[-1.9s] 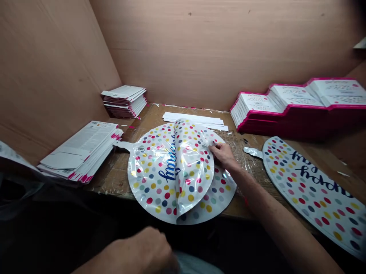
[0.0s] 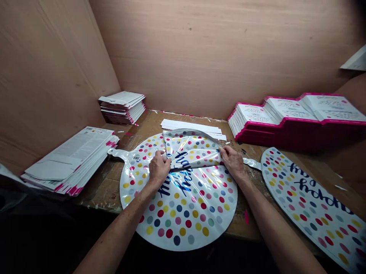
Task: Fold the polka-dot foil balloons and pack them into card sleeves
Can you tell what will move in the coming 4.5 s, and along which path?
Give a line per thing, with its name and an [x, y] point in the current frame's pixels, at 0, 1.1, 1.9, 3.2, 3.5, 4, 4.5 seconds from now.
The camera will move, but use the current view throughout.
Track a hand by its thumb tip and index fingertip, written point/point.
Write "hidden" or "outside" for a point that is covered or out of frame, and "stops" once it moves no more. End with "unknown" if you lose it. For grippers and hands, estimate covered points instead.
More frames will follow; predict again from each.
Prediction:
polka-dot foil balloon: [192, 150] hidden [179, 181] [160, 178] [155, 183] [146, 182] [152, 168]
left hand: [168, 158]/[165, 153] [187, 166]/[177, 160] [155, 203]/[160, 188] [156, 222]/[153, 183] [147, 198]/[154, 181] [117, 193]/[140, 180] [141, 165]/[136, 165]

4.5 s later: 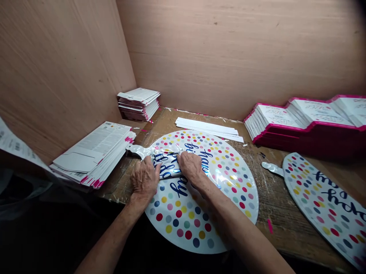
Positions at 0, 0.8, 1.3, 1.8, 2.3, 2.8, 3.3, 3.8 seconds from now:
polka-dot foil balloon: [168, 165] [186, 197] [209, 209] [221, 210] [193, 201] [186, 196] [186, 191] [187, 184]
white card sleeve: [93, 148] [93, 148] [100, 149] [132, 157] [166, 165] [161, 158] [168, 150] [169, 149]
left hand: [159, 162]/[153, 161] [179, 170]/[176, 166] [109, 157]/[103, 162] unknown
right hand: [180, 157]/[181, 160] [180, 179]/[183, 177] [205, 184]/[207, 190] [216, 187]/[216, 192] [193, 180]/[196, 185] [185, 178]/[190, 162] [182, 172]/[185, 168] [191, 161]/[193, 167]

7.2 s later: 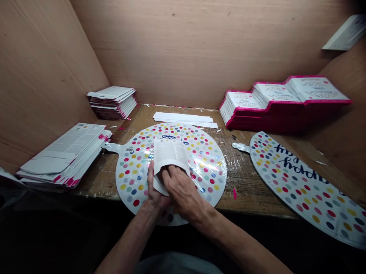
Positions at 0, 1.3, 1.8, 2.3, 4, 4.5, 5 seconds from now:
white card sleeve: [170, 160] [189, 181] [198, 179] [196, 169] [105, 89] [113, 93] [115, 96]
left hand: [155, 162]/[174, 161] [202, 173]/[204, 164] [207, 183]/[203, 183] [191, 189]/[186, 195] [98, 94]/[97, 98] [113, 83]/[108, 88] [118, 94]/[111, 93]
right hand: [170, 182]/[160, 179] [185, 196]/[191, 192] [211, 213]/[201, 206] [202, 192]/[202, 191] [151, 165]/[147, 168] unknown

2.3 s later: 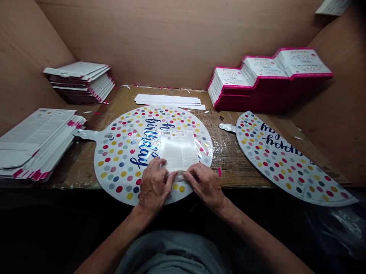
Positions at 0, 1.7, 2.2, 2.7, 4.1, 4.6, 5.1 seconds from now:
polka-dot foil balloon: [152, 151] [152, 151] [152, 151] [152, 151] [152, 151] [157, 153] [164, 152]
white card sleeve: [179, 152] [66, 66] [80, 72] [85, 77] [86, 80] [77, 75] [77, 75]
stack of packed card sleeves: [81, 84] [81, 84] [84, 89] [89, 91] [90, 90] [82, 89] [82, 89]
left hand: [176, 172]/[171, 179] [57, 71]/[55, 77] [76, 58]/[72, 65] [87, 73]/[79, 73] [98, 83]/[91, 79] [95, 127]/[97, 136] [123, 181]/[126, 184]
right hand: [186, 174]/[187, 174] [131, 152]/[127, 156] unknown

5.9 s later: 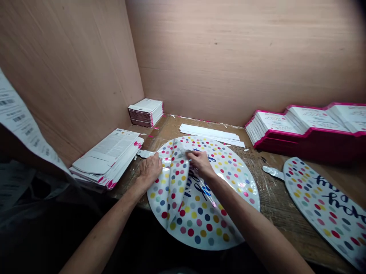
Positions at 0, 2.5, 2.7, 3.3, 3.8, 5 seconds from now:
polka-dot foil balloon: [203, 190] [216, 161] [211, 159] [211, 158] [224, 167] [189, 166]
left hand: [163, 158]/[161, 157] [195, 155]/[194, 162] [195, 154]/[191, 152] [210, 166]/[203, 154] [212, 168]/[202, 151] [175, 169]/[170, 170]

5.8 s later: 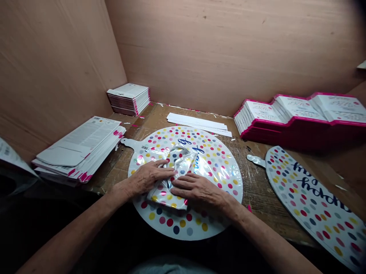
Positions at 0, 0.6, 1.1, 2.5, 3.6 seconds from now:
polka-dot foil balloon: [174, 179] [177, 157] [174, 182] [191, 198] [181, 177]
white card sleeve: [80, 141] [80, 141] [80, 141] [165, 166] [163, 145]
left hand: [156, 177]/[175, 176] [168, 160]/[163, 154] [169, 157]/[165, 155] [167, 184]/[161, 168] [167, 169]/[169, 172]
right hand: [184, 198]/[173, 193] [184, 150]/[189, 148] [168, 167]/[170, 161] [187, 179]/[195, 185] [184, 160]/[187, 163]

